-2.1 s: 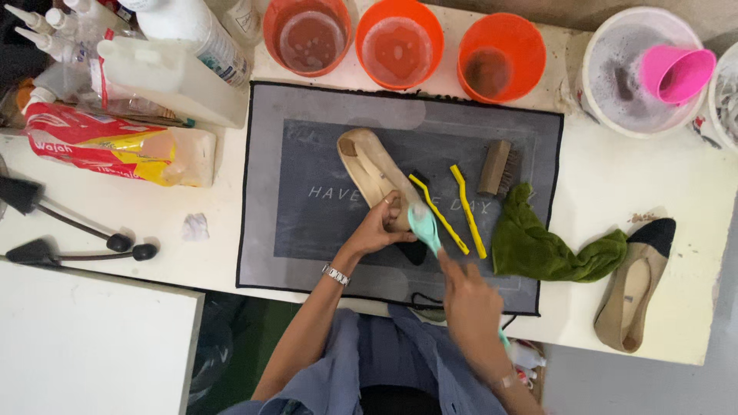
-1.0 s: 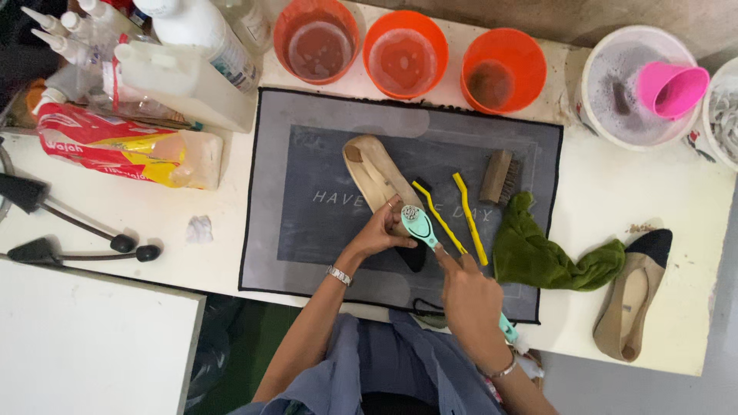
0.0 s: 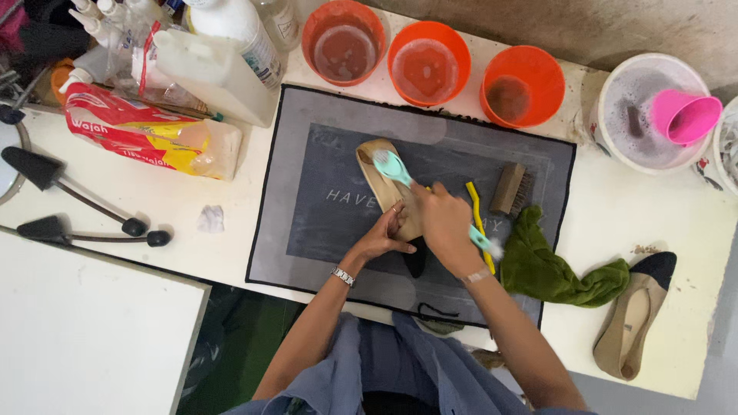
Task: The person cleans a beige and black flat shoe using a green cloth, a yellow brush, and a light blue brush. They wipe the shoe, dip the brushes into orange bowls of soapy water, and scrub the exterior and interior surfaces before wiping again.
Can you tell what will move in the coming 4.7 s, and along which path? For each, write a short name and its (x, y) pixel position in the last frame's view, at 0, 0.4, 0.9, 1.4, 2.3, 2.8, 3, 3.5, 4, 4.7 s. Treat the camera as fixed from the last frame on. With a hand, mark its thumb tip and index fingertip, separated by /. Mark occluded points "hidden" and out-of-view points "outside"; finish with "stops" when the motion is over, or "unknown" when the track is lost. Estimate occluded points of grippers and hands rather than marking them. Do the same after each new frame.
light blue long-handled brush: (436, 203) (434, 199) (477, 247) (463, 235) (453, 214) (444, 197) (437, 175) (427, 186) (407, 169) (422, 177)
right hand: (422, 206)/(414, 197) (426, 201)/(414, 193) (456, 238)/(448, 231) (452, 240)/(442, 231) (434, 208)/(425, 206) (430, 192)/(418, 185) (422, 178)/(412, 176) (414, 186)/(401, 177) (401, 176)/(391, 159) (418, 182)/(407, 167)

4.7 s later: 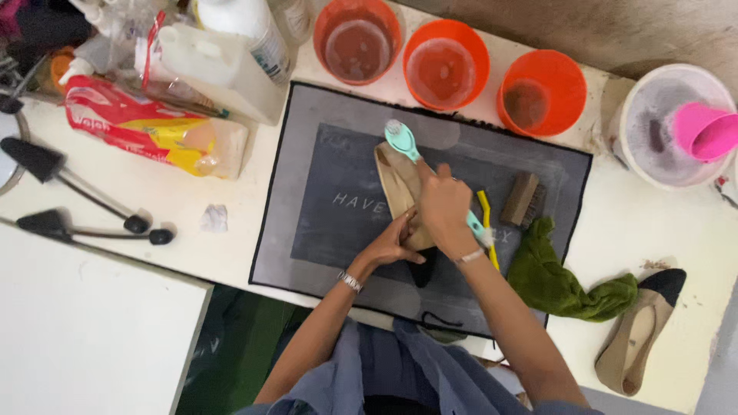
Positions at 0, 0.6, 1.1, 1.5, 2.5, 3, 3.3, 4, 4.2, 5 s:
beige flat shoe with black toe: (402, 207) (413, 211) (418, 208) (418, 207) (390, 203) stops
light blue long-handled brush: (438, 187) (487, 243) (498, 234) (508, 242) (482, 253) (471, 285) (468, 244) (483, 264) (479, 251) (476, 242)
left hand: (437, 270)/(435, 205) (438, 271)/(436, 207) (435, 272)/(438, 222) (433, 268)/(435, 223) (403, 204)/(418, 197) (365, 197)/(410, 192) stops
right hand: (434, 191)/(423, 175) (461, 237)/(446, 215) (462, 230)/(449, 220) (471, 236)/(461, 223) (445, 245)/(440, 224) (442, 269)/(437, 247) (442, 242)/(437, 221) (449, 265)/(441, 243) (447, 251)/(440, 228) (442, 244)/(438, 221)

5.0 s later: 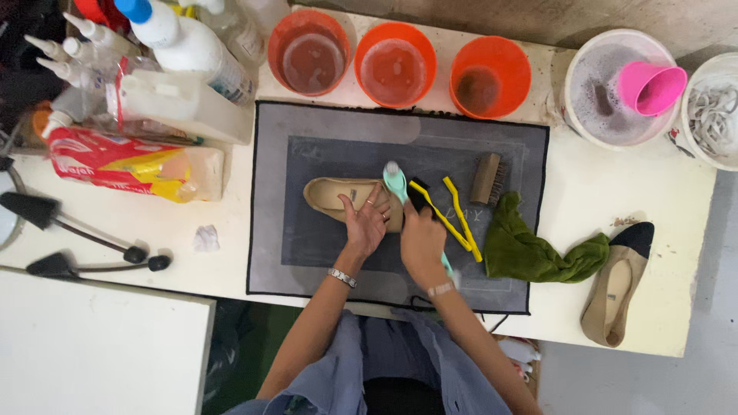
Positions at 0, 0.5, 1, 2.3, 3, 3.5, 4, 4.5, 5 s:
beige flat shoe with black toe: (364, 201) (365, 198) (368, 199) (371, 202) (373, 208) (367, 200) (367, 199) (368, 207) (388, 199)
light blue long-handled brush: (422, 226) (420, 250) (427, 245) (578, 242) stops
green cloth: (534, 249) (534, 249) (534, 249) (541, 235) (511, 253) (468, 246) (464, 238) (462, 248) (463, 254)
left hand: (332, 198)/(382, 182) (330, 198)/(379, 182) (337, 195)/(382, 184) (364, 194)/(394, 201) (368, 193)/(402, 214) (361, 188)/(407, 213) (362, 169)/(395, 215) (353, 184)/(388, 212) (375, 218)/(398, 207)
right hand: (415, 231)/(409, 209) (415, 253)/(409, 230) (416, 246)/(412, 234) (571, 247)/(576, 237) (551, 253)/(534, 247) (380, 239)/(395, 224) (389, 243)/(394, 225) (468, 260)/(464, 255) (389, 265)/(386, 255)

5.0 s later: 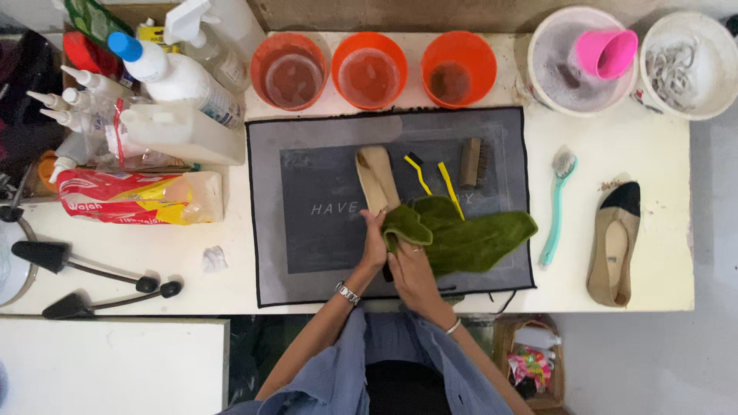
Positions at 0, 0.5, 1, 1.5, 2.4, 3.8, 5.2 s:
beige flat shoe with black toe: (381, 196) (378, 212) (373, 206) (376, 212) (370, 212) (389, 211) (316, 206)
green cloth: (459, 236) (462, 232) (438, 204) (445, 210) (440, 210) (467, 212) (523, 220)
yellow brush: (451, 190) (451, 190) (451, 190) (451, 190) (451, 190) (451, 190) (436, 139)
yellow brush with black bristles: (422, 181) (422, 181) (422, 181) (422, 181) (422, 181) (422, 181) (385, 151)
left hand: (371, 215)/(392, 203) (357, 216)/(394, 204) (350, 218)/(390, 209) (353, 214)/(393, 212) (357, 217)/(368, 211) (382, 212)/(391, 212) (264, 220)/(295, 194)
right hand: (390, 257)/(387, 249) (372, 196)/(369, 172) (354, 133)/(352, 104) (375, 191)/(369, 183) (366, 147)/(363, 141) (510, 166)/(509, 161) (468, 176)/(475, 175)

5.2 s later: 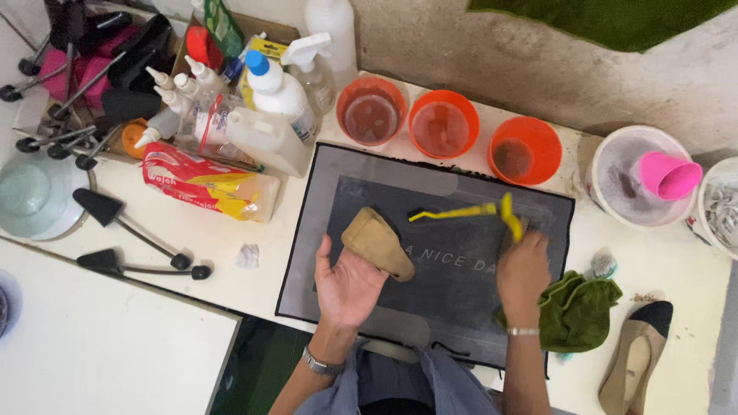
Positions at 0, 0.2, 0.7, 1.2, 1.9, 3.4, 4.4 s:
beige flat shoe with black toe: (378, 243) (380, 250) (379, 254) (378, 233) (411, 229) (419, 237) (399, 225)
yellow brush: (511, 219) (461, 152) (383, 128) (410, 140) (491, 211) (500, 182) (464, 272)
yellow brush with black bristles: (453, 212) (450, 194) stops
left hand: (328, 242)/(362, 227) (330, 248)/(365, 232) (329, 250)/(364, 235) (339, 219)/(373, 202) (431, 230)/(426, 222) (427, 230)/(428, 228) (419, 221)/(410, 216)
right hand: (515, 253)/(522, 253) (470, 190)/(481, 174) (393, 140)/(388, 117) (427, 147)/(418, 138) (463, 211)/(487, 224) (461, 185)/(484, 204) (471, 288)/(458, 265)

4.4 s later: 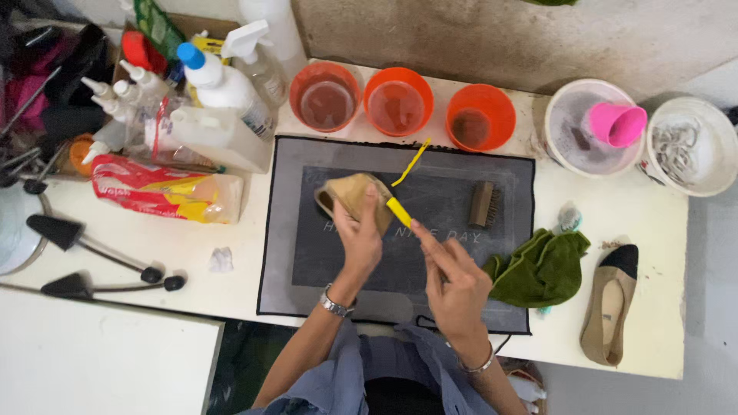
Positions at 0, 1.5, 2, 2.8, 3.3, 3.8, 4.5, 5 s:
beige flat shoe with black toe: (355, 201) (368, 203) (357, 203) (370, 220) (356, 199) (381, 216) (401, 228) (395, 224)
yellow brush: (420, 234) (409, 230) (407, 246) (429, 225) (424, 248) (476, 234) (431, 231) (440, 229)
left hand: (373, 193)/(365, 190) (362, 190)/(360, 190) (359, 186)/(355, 189) (392, 221)/(392, 236) (380, 221)/(383, 236) (375, 236)/(376, 234) (381, 227)/(365, 247) (375, 227)/(360, 243)
right hand: (429, 248)/(412, 228) (418, 256)/(405, 233) (421, 260)/(405, 238) (445, 257)/(426, 227) (436, 268)/(423, 243) (485, 246)/(474, 246) (416, 222)/(427, 246) (429, 219)/(435, 245)

